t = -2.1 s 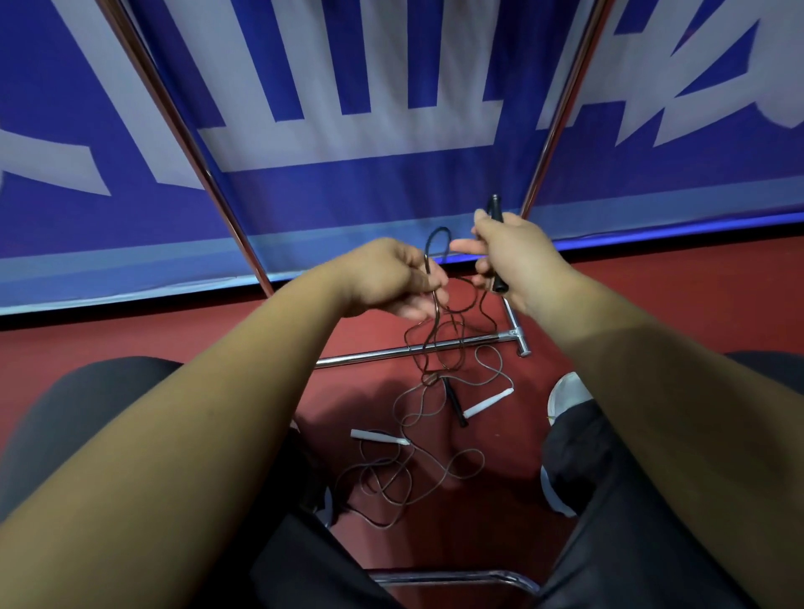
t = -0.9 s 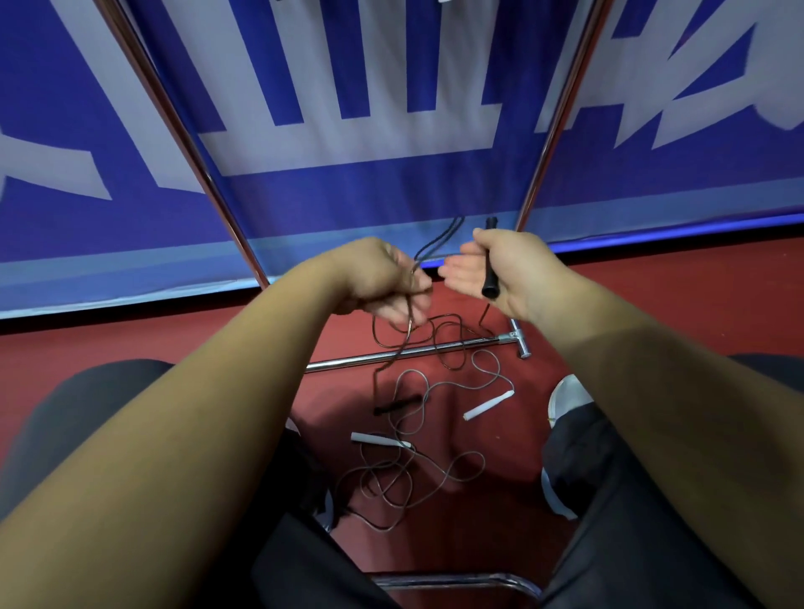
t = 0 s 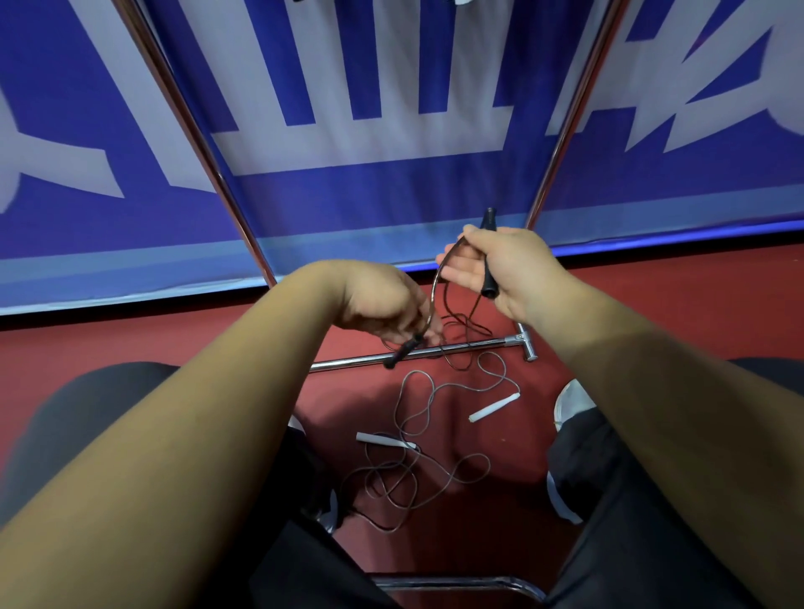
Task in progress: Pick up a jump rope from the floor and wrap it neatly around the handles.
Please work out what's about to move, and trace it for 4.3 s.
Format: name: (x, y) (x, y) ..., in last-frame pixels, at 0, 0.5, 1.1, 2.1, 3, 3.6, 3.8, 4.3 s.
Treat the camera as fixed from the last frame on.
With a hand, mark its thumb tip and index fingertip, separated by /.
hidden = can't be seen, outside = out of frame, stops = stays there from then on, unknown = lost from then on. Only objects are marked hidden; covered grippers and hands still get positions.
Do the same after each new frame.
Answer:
black jump rope: (457, 286) (459, 297) (444, 297) (443, 269) (443, 254) (446, 247) (462, 231) (516, 208)
left hand: (393, 330)/(433, 336) (442, 262)/(440, 270) (406, 273)/(429, 251) (417, 226)/(420, 235) (427, 211)/(426, 221) (434, 205)/(420, 214) (422, 209)/(427, 227) (455, 249)/(467, 270)
right hand: (463, 231)/(458, 240) (461, 253)/(442, 273) (422, 275)/(422, 295) (438, 287)/(429, 278) (445, 267)/(438, 265) (427, 261)/(430, 267) (437, 234)/(435, 242) (495, 197)/(491, 213)

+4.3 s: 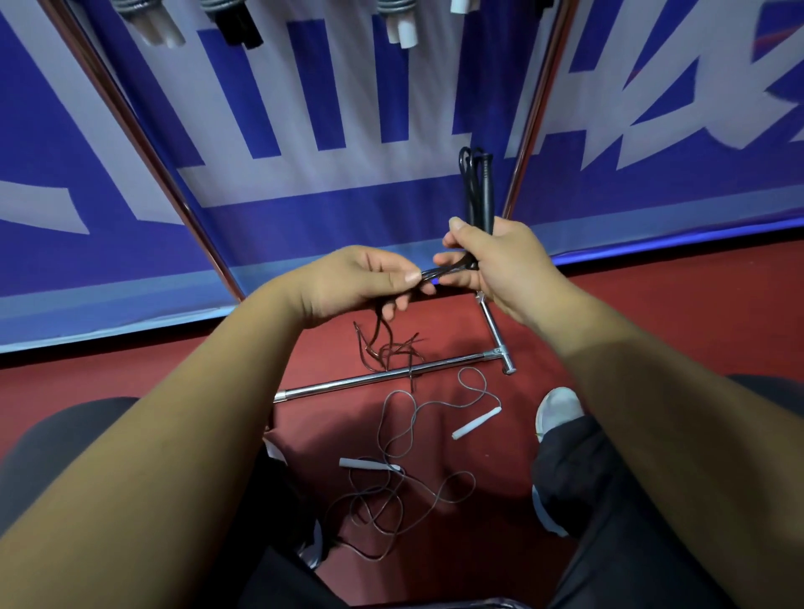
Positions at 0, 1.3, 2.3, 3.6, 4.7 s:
black jump rope: (472, 232) (410, 340) (432, 249) (438, 253) (399, 313)
left hand: (416, 274)/(429, 294) (404, 304)/(421, 294) (410, 248)/(409, 265) (411, 269)/(415, 289) (389, 293)/(385, 280)
right hand: (453, 222)/(451, 237) (415, 379)/(422, 390) (424, 276)/(426, 264) (435, 250)/(434, 259) (414, 339)/(412, 345)

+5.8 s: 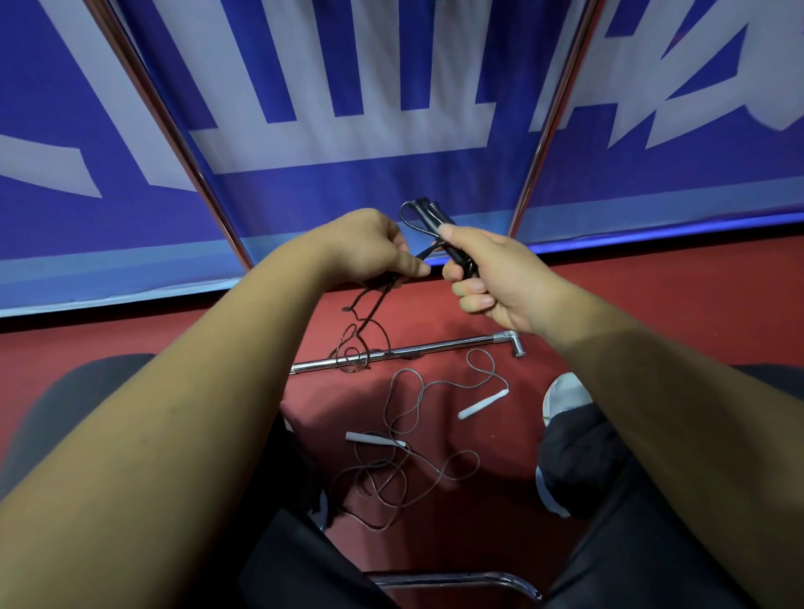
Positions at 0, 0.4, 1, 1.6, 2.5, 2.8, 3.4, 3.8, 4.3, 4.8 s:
black jump rope: (440, 242) (437, 245) (449, 242) (446, 245) (462, 221) (465, 223) (465, 228) (427, 254) (421, 293) (439, 252)
left hand: (427, 272)/(405, 270) (403, 210)/(421, 208) (426, 202)/(434, 170) (414, 203)/(423, 193) (430, 270)/(426, 258) (437, 264)/(417, 263) (409, 294)/(421, 295) (408, 250)/(416, 247) (429, 250)/(437, 238) (405, 288)/(405, 274)
right hand: (443, 228)/(447, 246) (439, 233)/(431, 249) (446, 230)/(439, 243) (438, 237)/(422, 249) (456, 216)/(447, 233) (459, 216)/(453, 231) (464, 214)/(448, 227) (435, 271)/(444, 279) (426, 320)/(434, 316) (436, 270)/(440, 266)

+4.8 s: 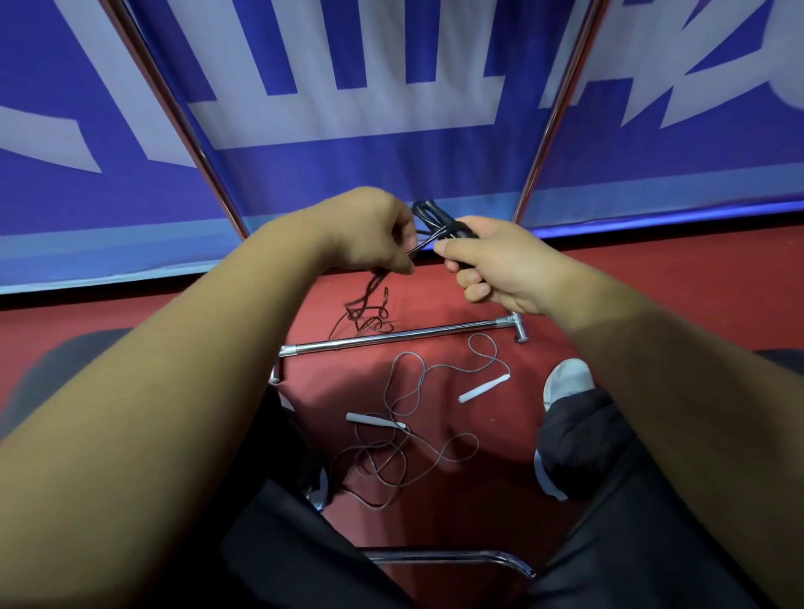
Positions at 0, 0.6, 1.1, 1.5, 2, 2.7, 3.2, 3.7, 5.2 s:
black jump rope: (441, 230) (458, 218) (457, 234) (454, 237) (474, 224) (447, 237) (426, 278) (447, 256) outside
left hand: (406, 266)/(406, 252) (444, 194)/(432, 224) (427, 175)/(437, 199) (432, 172)/(434, 199) (441, 220)/(450, 266) (418, 275)/(411, 280) (424, 248)/(435, 239) (432, 246)/(452, 231) outside
right hand: (438, 249)/(443, 245) (461, 209)/(446, 222) (451, 211)/(431, 240) (440, 228)/(438, 246) (471, 217)/(482, 231) (445, 224)/(458, 248) (434, 303)/(416, 299) (449, 276)/(451, 277) outside

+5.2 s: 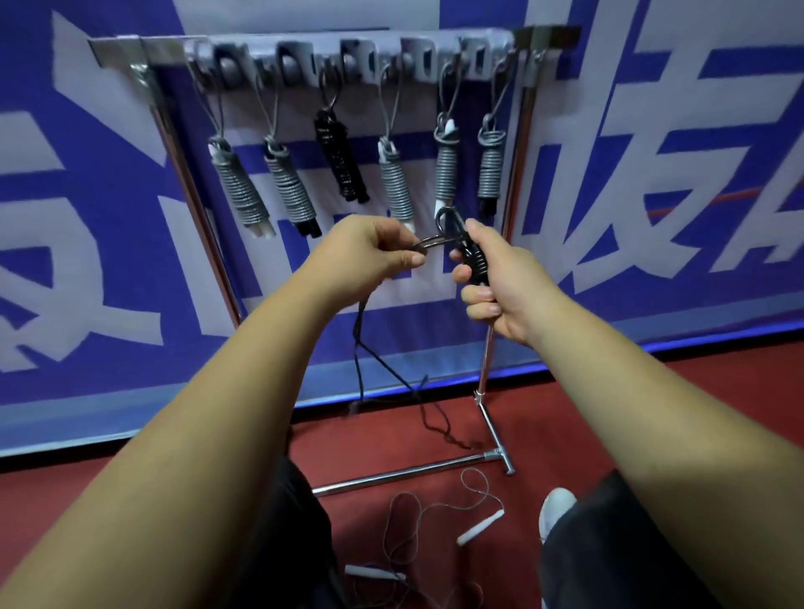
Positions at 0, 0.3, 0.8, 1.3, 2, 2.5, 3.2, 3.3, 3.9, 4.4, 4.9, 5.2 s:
black jump rope: (466, 251) (460, 291) (434, 363) (443, 347) (452, 356) (435, 372) (422, 416) (423, 411) (447, 365) (450, 362) (452, 364) (442, 375)
left hand: (419, 258)/(419, 256) (419, 295)/(427, 312) (412, 323)/(418, 337) (425, 318)/(442, 363) (433, 375)/(431, 397) (412, 371)/(419, 381) (420, 376)/(425, 368) (417, 372)/(421, 364) (404, 403)/(404, 394) (427, 368)/(425, 392) (423, 389)/(415, 407) (413, 401)/(415, 411)
right hand: (468, 222)/(455, 257) (463, 270)/(436, 298) (432, 340)/(415, 368) (439, 332)/(436, 350) (447, 345)/(446, 359) (433, 365)/(434, 380) (416, 416)/(417, 433) (417, 409)/(417, 426) (443, 356)/(439, 372) (456, 327)/(441, 369) (450, 345)/(449, 370) (438, 362)/(433, 387)

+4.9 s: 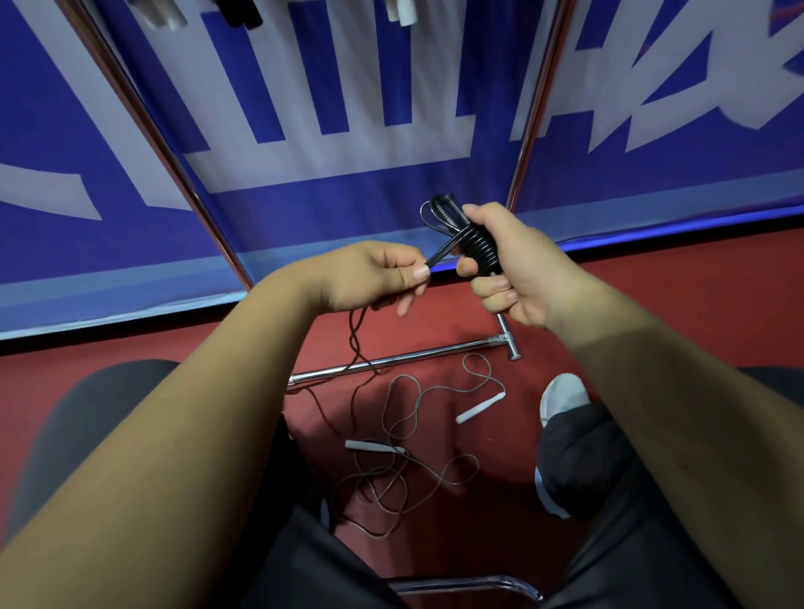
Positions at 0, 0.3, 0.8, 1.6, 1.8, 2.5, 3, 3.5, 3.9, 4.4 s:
black jump rope: (467, 237) (452, 253) (430, 318) (446, 285) (448, 289) (443, 273) (445, 275) (428, 333) (434, 322) (441, 295)
left hand: (426, 270)/(415, 295) (412, 286)/(415, 299) (411, 278)/(419, 278) (403, 280)/(423, 257) (400, 280)/(423, 260) (416, 290)/(406, 278) (410, 296)/(405, 306) (412, 297)/(419, 289) (400, 281)/(407, 273) (398, 299)/(392, 302)
right hand: (466, 210)/(462, 245) (447, 234)/(440, 268) (417, 311)/(419, 332) (435, 249)/(424, 283) (433, 253)/(428, 289) (441, 240)/(436, 275) (428, 249)/(432, 279) (405, 321)/(394, 348) (413, 310)/(418, 330) (423, 257)/(425, 293)

